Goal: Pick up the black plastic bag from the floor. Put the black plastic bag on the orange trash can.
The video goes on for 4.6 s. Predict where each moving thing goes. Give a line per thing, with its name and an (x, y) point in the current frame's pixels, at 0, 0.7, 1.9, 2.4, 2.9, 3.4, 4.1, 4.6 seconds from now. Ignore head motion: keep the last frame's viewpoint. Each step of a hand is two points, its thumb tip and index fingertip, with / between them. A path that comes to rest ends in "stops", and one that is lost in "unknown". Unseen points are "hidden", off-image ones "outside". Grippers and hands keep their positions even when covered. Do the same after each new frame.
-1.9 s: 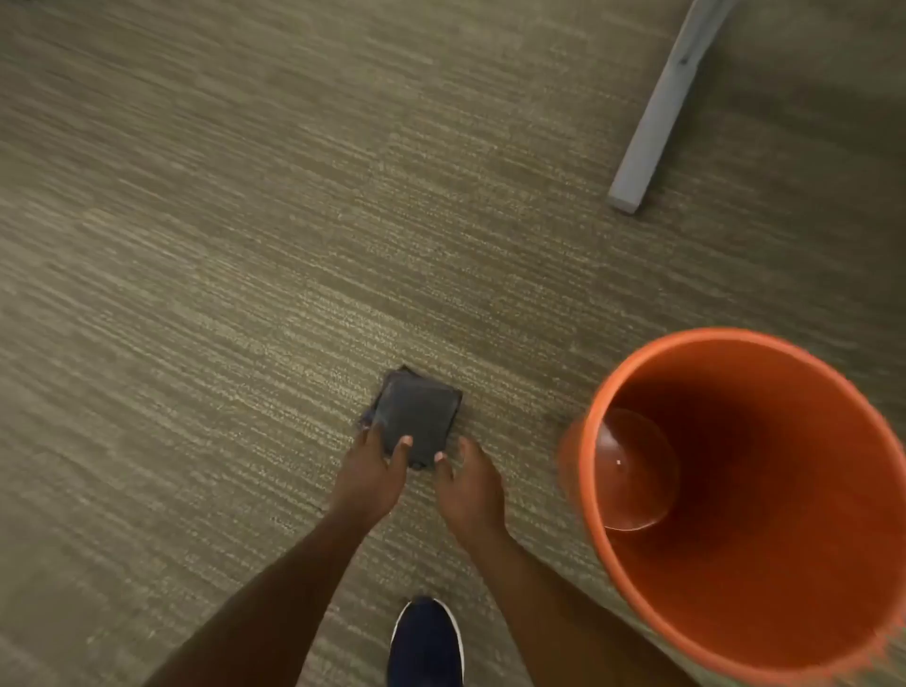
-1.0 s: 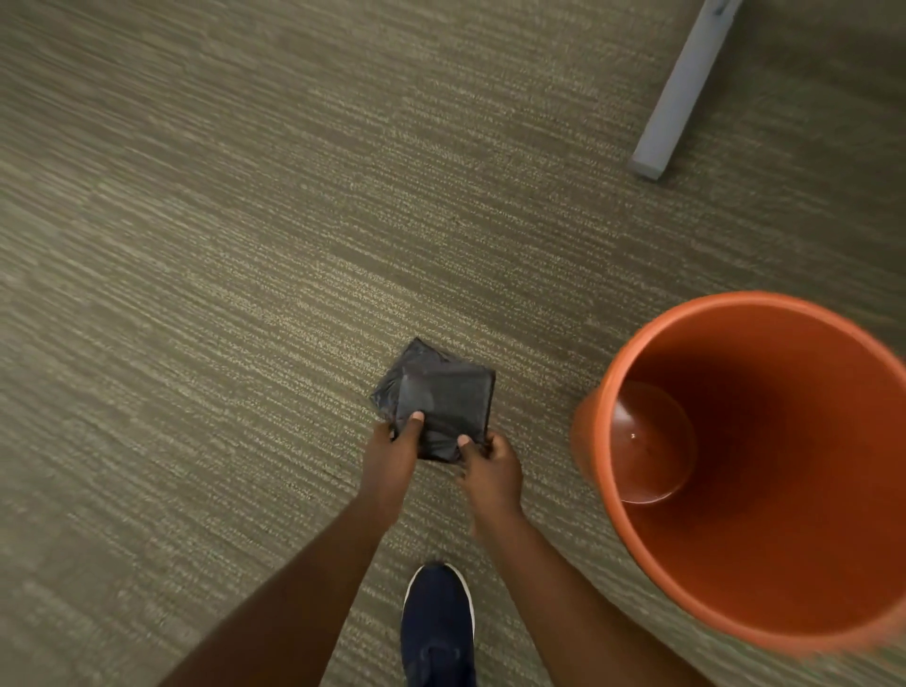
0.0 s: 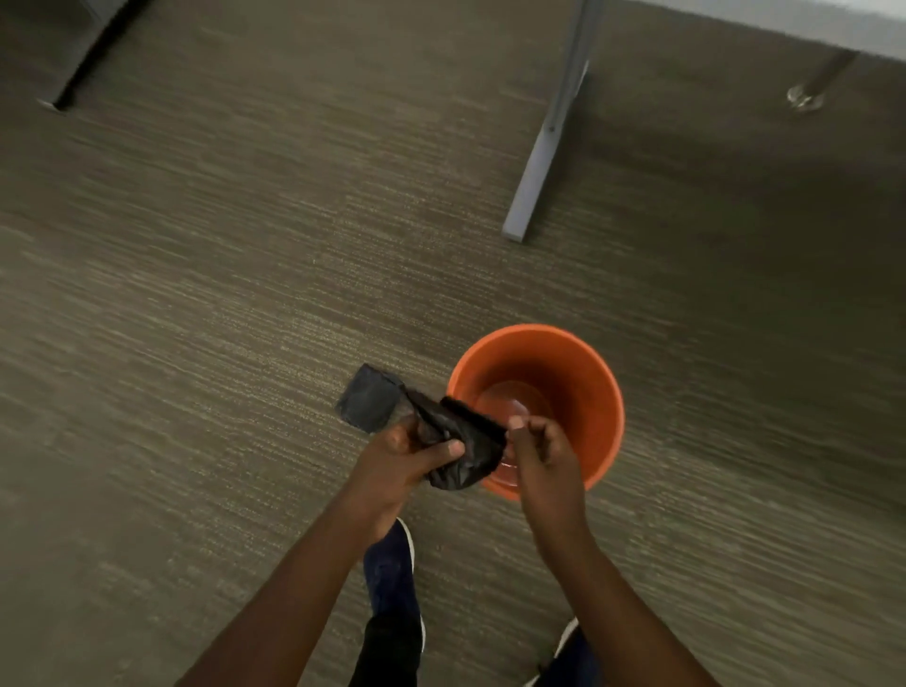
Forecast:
black plastic bag: (459, 442) (547, 412) (542, 412) (553, 413) (571, 416) (588, 395) (558, 440) (531, 427)
left hand: (460, 447)/(455, 428) (432, 377)/(441, 366) (440, 351)/(451, 351) (444, 373)/(461, 364) (429, 309)/(450, 319) (462, 397)/(470, 388) (420, 412)/(438, 402) (451, 354)/(447, 378)
right hand: (517, 417)/(506, 425) (620, 412)/(608, 402) (601, 386)/(604, 388) (672, 416)/(660, 402) (701, 337)/(679, 369) (650, 459)/(641, 435) (655, 458)/(637, 436) (642, 389)/(632, 386)

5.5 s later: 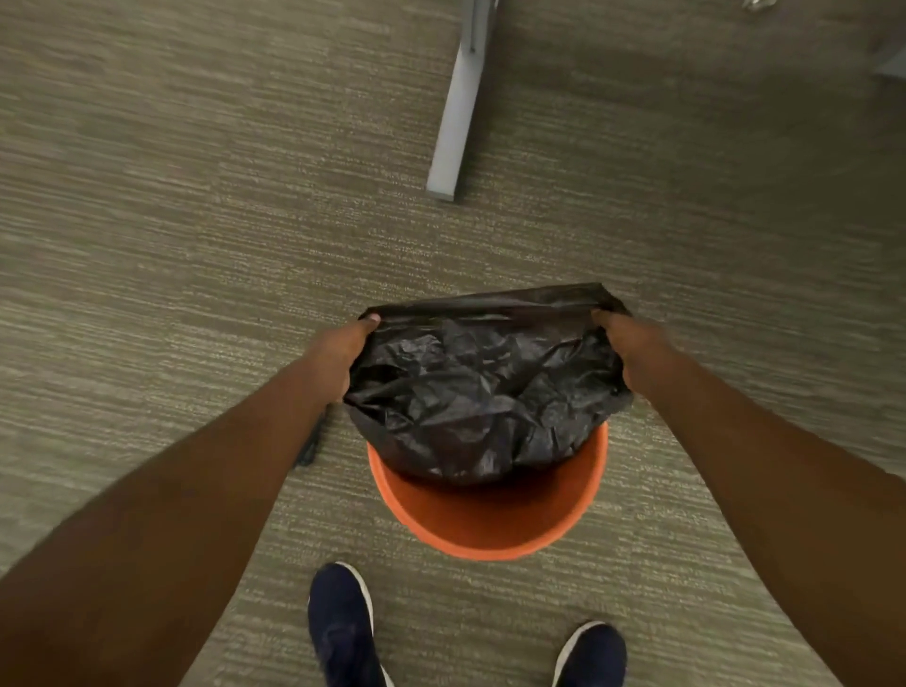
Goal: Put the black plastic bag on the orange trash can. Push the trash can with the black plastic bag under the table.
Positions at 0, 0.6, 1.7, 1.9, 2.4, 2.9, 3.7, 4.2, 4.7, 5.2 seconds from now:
black plastic bag: (484, 385) (485, 404) (488, 447) (484, 442) (475, 433) (491, 434) stops
left hand: (388, 315)/(381, 343) (383, 379)/(388, 401) (369, 531)/(376, 520) (364, 508)/(374, 503) (346, 464)/(361, 461) (377, 373)/(379, 393) (416, 339)/(403, 341) (423, 340)/(403, 375) (423, 337)/(436, 372) (363, 376)/(374, 389)
right hand: (579, 313)/(586, 333) (605, 384)/(615, 421) (590, 536)/(589, 546) (579, 528)/(576, 532) (609, 465)/(595, 472) (589, 417)/(601, 433) (578, 376)/(612, 359) (440, 511)/(459, 478) (449, 394)/(459, 376) (567, 416)/(610, 390)

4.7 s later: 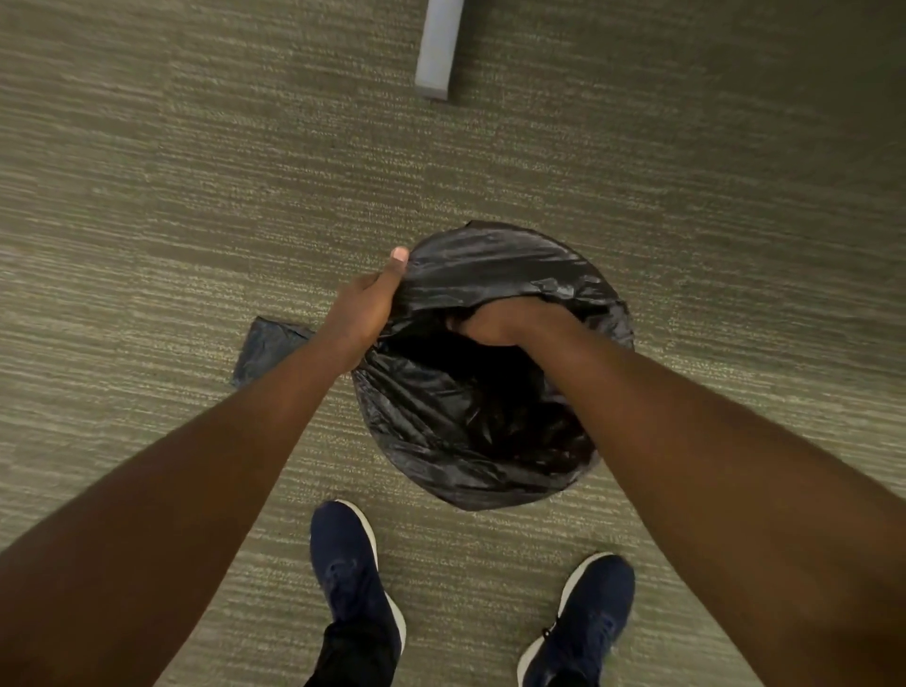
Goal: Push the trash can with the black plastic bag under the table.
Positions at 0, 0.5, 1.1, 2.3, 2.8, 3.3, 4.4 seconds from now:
black plastic bag: (488, 368) (492, 365) (507, 375) outside outside (831, 198) outside
orange trash can: (491, 368) (491, 368) (516, 383) hidden hidden hidden outside
left hand: (409, 246)/(426, 289) (337, 292)/(357, 314) (421, 408)/(417, 403) unknown
right hand: (444, 317)/(456, 299) (582, 333)/(633, 303) (604, 393)/(602, 386) outside outside unknown

